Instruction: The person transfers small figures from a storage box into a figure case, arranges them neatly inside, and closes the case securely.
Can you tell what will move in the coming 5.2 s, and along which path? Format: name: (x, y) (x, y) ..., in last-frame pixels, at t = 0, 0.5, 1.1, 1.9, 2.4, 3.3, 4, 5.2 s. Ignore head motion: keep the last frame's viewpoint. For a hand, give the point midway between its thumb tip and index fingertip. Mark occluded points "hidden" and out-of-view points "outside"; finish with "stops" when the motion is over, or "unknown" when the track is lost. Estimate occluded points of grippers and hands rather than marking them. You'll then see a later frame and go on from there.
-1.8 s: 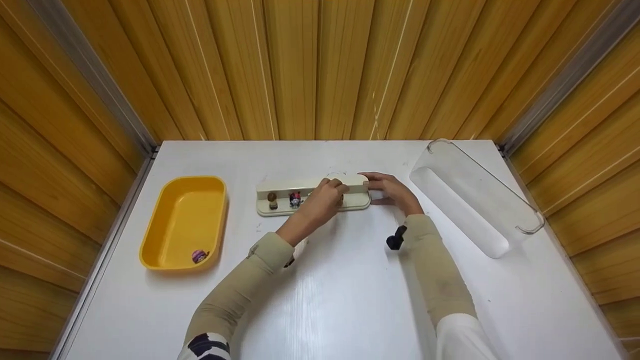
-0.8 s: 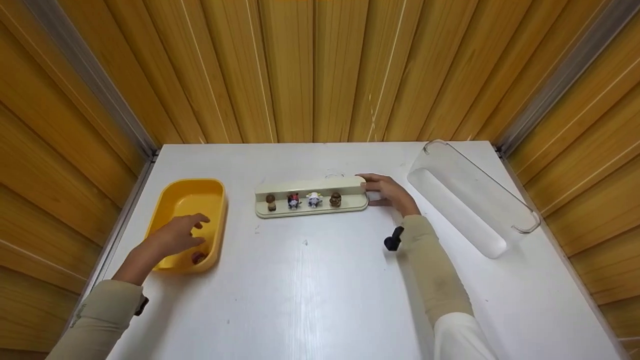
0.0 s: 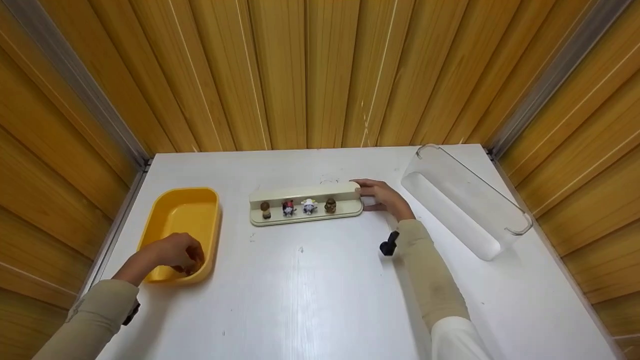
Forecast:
small purple and white figurine: (190, 267) (186, 250) (194, 224) (245, 205) (255, 208) (262, 213) (272, 213) (313, 209)
left hand: (204, 270) (194, 257) (202, 228) (253, 207) (264, 210) (270, 216) (281, 216) (322, 211)

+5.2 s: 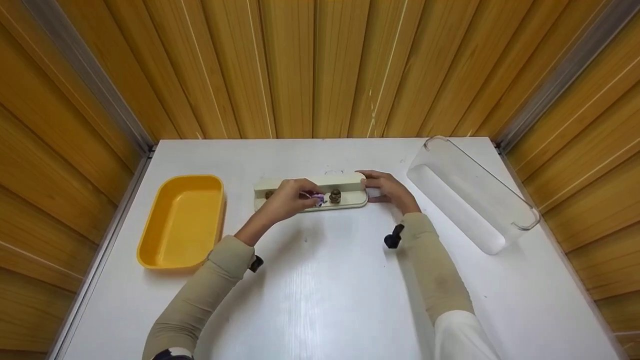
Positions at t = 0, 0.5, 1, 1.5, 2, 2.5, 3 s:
small purple and white figurine: (319, 199) (342, 197) (358, 187) hidden hidden hidden (354, 194)
left hand: (327, 201) (350, 199) (368, 191) (367, 191) (366, 192) (364, 190) (352, 186)

